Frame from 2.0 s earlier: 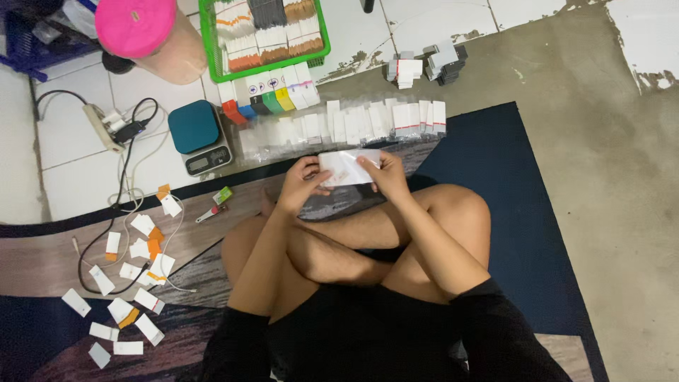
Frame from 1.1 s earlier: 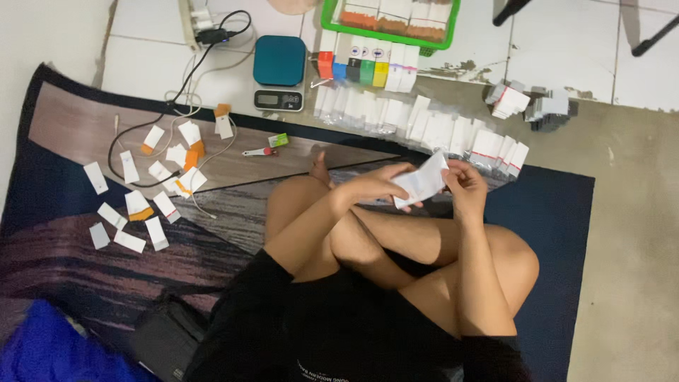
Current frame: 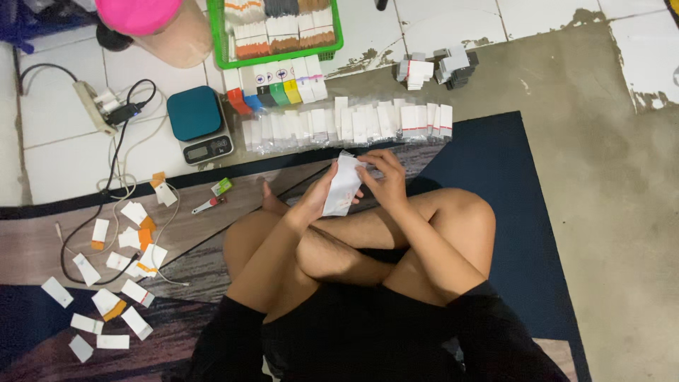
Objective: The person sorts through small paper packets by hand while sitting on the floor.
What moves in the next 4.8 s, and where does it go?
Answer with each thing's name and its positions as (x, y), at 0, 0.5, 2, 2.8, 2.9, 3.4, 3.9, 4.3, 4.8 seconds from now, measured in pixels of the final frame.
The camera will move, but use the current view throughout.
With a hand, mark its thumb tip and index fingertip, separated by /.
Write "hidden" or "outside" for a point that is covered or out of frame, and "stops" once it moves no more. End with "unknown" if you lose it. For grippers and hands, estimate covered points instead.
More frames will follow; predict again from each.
white plastic bag package: (342, 186) (342, 185) (308, 171) (240, 205) stops
stack of clear plastic bags: hidden hidden (377, 146) (324, 185) stops
small clear plastic bag: hidden hidden hidden hidden hidden (334, 163) (348, 156) (352, 149) (355, 135)
left hand: (338, 161)/(358, 179) (335, 160)/(351, 176) (313, 149)/(301, 148) (240, 208)/(227, 199) (239, 207)/(225, 197) (244, 156)/(237, 143) (352, 144)/(349, 146) (350, 137)/(347, 136) (347, 119)/(350, 124)
right hand: (358, 165)/(359, 158) (357, 164)/(359, 160) (392, 146)/(392, 145) (333, 172)/(333, 164) (332, 171)/(334, 159) (337, 165)/(338, 163) (354, 146)/(355, 149) (360, 135)/(359, 131) (425, 64)/(423, 54)

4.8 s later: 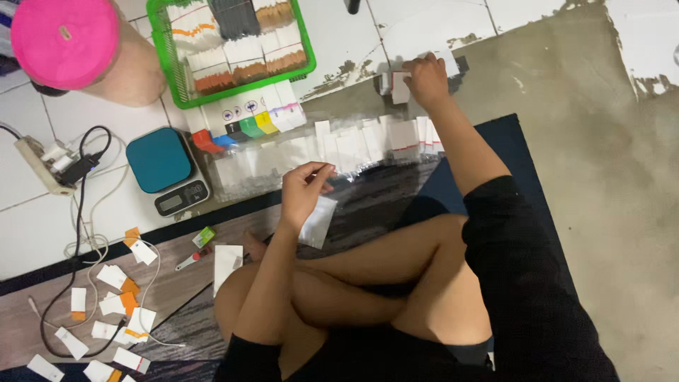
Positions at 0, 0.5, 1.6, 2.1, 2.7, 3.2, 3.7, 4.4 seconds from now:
small clear plastic bag: (342, 183) (333, 179) (344, 186) (350, 188) (348, 195) (339, 184) (328, 193) (348, 163)
white paper packet with red stripe: (403, 82) (406, 82) (377, 167) (381, 168) (369, 186) (347, 170) (329, 191) (348, 161)
left hand: (331, 167)/(334, 170) (322, 163)/(328, 164) (327, 180)/(334, 175) (330, 182)/(338, 176) (335, 185)/(341, 179) (335, 180)/(334, 175) (323, 174)/(321, 170) (333, 176)/(319, 161)
right hand: (408, 77)/(405, 66) (406, 81)/(406, 80) (372, 174)/(374, 165) (375, 172)/(378, 164) (373, 190)/(369, 182) (363, 160)/(366, 149) (340, 180)/(337, 171) (354, 163)/(357, 154)

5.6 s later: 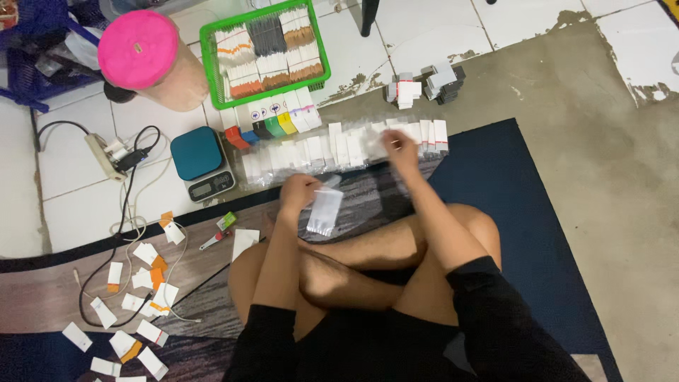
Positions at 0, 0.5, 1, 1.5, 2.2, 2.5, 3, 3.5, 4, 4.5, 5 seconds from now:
small clear plastic bag: (328, 186) (347, 179) (348, 168) (335, 156) (326, 152) (332, 174) (333, 164) (341, 170) (338, 168) (336, 169) (343, 170)
white paper packet with red stripe: (407, 90) (407, 90) (407, 90) (406, 88) (358, 131) (348, 169) (351, 156) (368, 138) (365, 146) (361, 154) (368, 144)
left hand: (320, 182)/(322, 184) (344, 175)/(344, 175) (341, 163)/(336, 162) (327, 144)/(327, 149) (314, 146)/(321, 142) (343, 166)/(336, 152) (336, 156)/(331, 152) (332, 154)/(337, 159) (329, 153)/(335, 158) (329, 153)/(335, 161) (333, 155)/(340, 166)
right hand: (387, 136)/(386, 131) (343, 171)/(345, 172) (381, 116)/(379, 119) (397, 95)/(413, 96) (358, 139)/(364, 135) (343, 180)/(349, 174) (352, 155)/(352, 150) (369, 138)/(370, 132) (366, 145)/(366, 139) (364, 150)/(363, 144) (370, 142)/(370, 137)

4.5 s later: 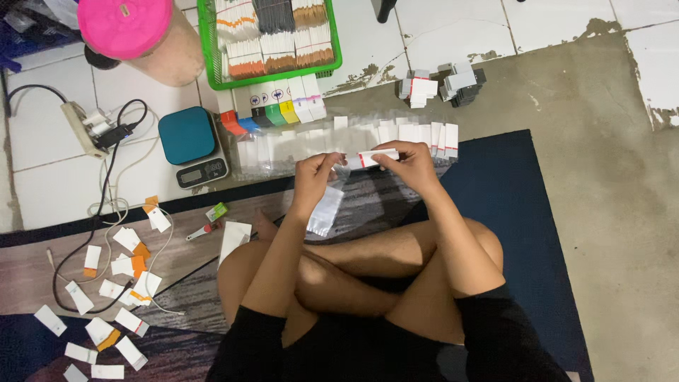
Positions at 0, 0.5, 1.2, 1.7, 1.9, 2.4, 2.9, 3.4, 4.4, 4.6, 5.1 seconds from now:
small clear plastic bag: (345, 171) (352, 173) (346, 177) (338, 181) (347, 175) (352, 175) (357, 177) (380, 138) (440, 148) stops
white paper packet with red stripe: (375, 158) (382, 147) (358, 162) (339, 179) (348, 173) (353, 173) (358, 178) (381, 138) (439, 145) stops
small clear plastic bag: hidden hidden hidden hidden hidden hidden hidden hidden (329, 196) (340, 189) (348, 193)
left hand: (338, 153)/(344, 162) (344, 157)/(350, 168) (349, 165)/(349, 160) (345, 161)/(343, 156) (344, 161)/(342, 155) (347, 166)/(346, 163) (352, 173)/(350, 165) (343, 164)/(339, 163) (323, 189)/(320, 187) (339, 185)/(338, 182) (346, 182)/(346, 181)
right hand: (378, 153)/(378, 147) (384, 145)/(384, 139) (373, 152)/(376, 143) (352, 172)/(350, 165) (361, 164)/(360, 153) (360, 163)/(358, 152) (362, 171)/(361, 164) (382, 144)/(386, 145) (414, 133)/(415, 125) (358, 169)/(356, 162) (347, 178)/(349, 179)

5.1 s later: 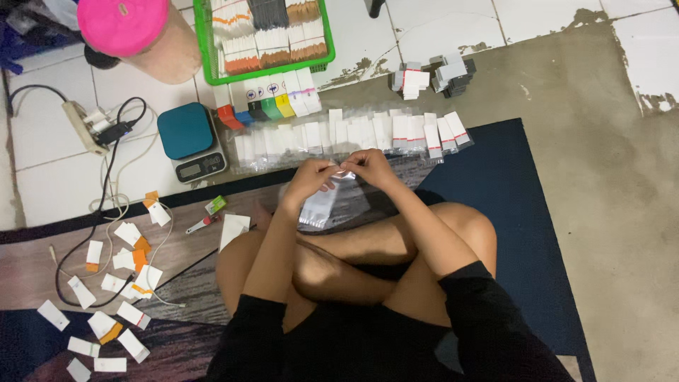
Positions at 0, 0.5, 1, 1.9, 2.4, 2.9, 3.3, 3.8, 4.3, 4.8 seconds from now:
small clear plastic bag: (342, 181) (339, 176) (336, 169) (339, 166) (342, 159) (328, 135) (320, 127) (320, 145) (335, 146) (341, 140)
white paper packet with red stripe: (416, 80) (416, 80) (416, 80) (416, 80) (416, 80) (412, 79) (409, 77) (372, 116) (363, 138) (354, 138)
left hand: (339, 170)/(339, 169) (336, 160)/(339, 161) (336, 155)/(339, 157) (339, 153)/(338, 153) (338, 148)/(338, 147) (326, 131)/(323, 132) (322, 129)/(321, 129) (332, 138)/(334, 134) (340, 148)/(342, 144) (343, 147)/(342, 143)
right hand: (341, 166)/(342, 167) (343, 163)/(341, 161) (342, 155)/(342, 157) (342, 150)/(345, 158) (371, 108)/(369, 109) (417, 80)/(416, 70) (415, 84)/(417, 78) (381, 123)/(382, 114) (370, 147)/(367, 138) (363, 145)/(361, 130)

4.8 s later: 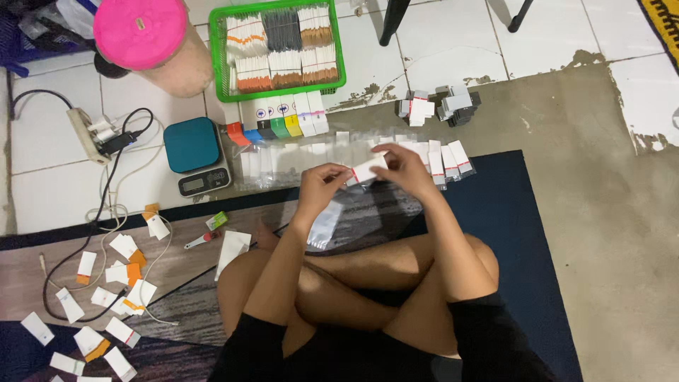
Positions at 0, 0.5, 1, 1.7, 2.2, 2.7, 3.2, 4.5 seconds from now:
small clear plastic bag: (359, 176) (344, 190) (343, 182) (363, 177) (464, 163) stops
white paper packet with red stripe: (367, 170) (347, 187) (343, 178) (363, 175) (463, 160) stops
small clear plastic bag: hidden hidden hidden hidden (320, 208) (332, 209) (351, 188) (350, 176)
left hand: (352, 175)/(352, 170) (344, 171)/(342, 166) (333, 162)/(326, 154) (347, 187)/(336, 185) (314, 216)/(302, 211) (333, 198)/(331, 198) (349, 180)/(348, 181) (348, 159)/(347, 163)
right hand: (372, 173)/(371, 158) (355, 172)/(355, 168) (345, 176)/(347, 176) (362, 168)/(364, 167) (453, 141)/(481, 127) (385, 153)/(381, 151) (350, 177)/(351, 177) (412, 111)/(428, 106)

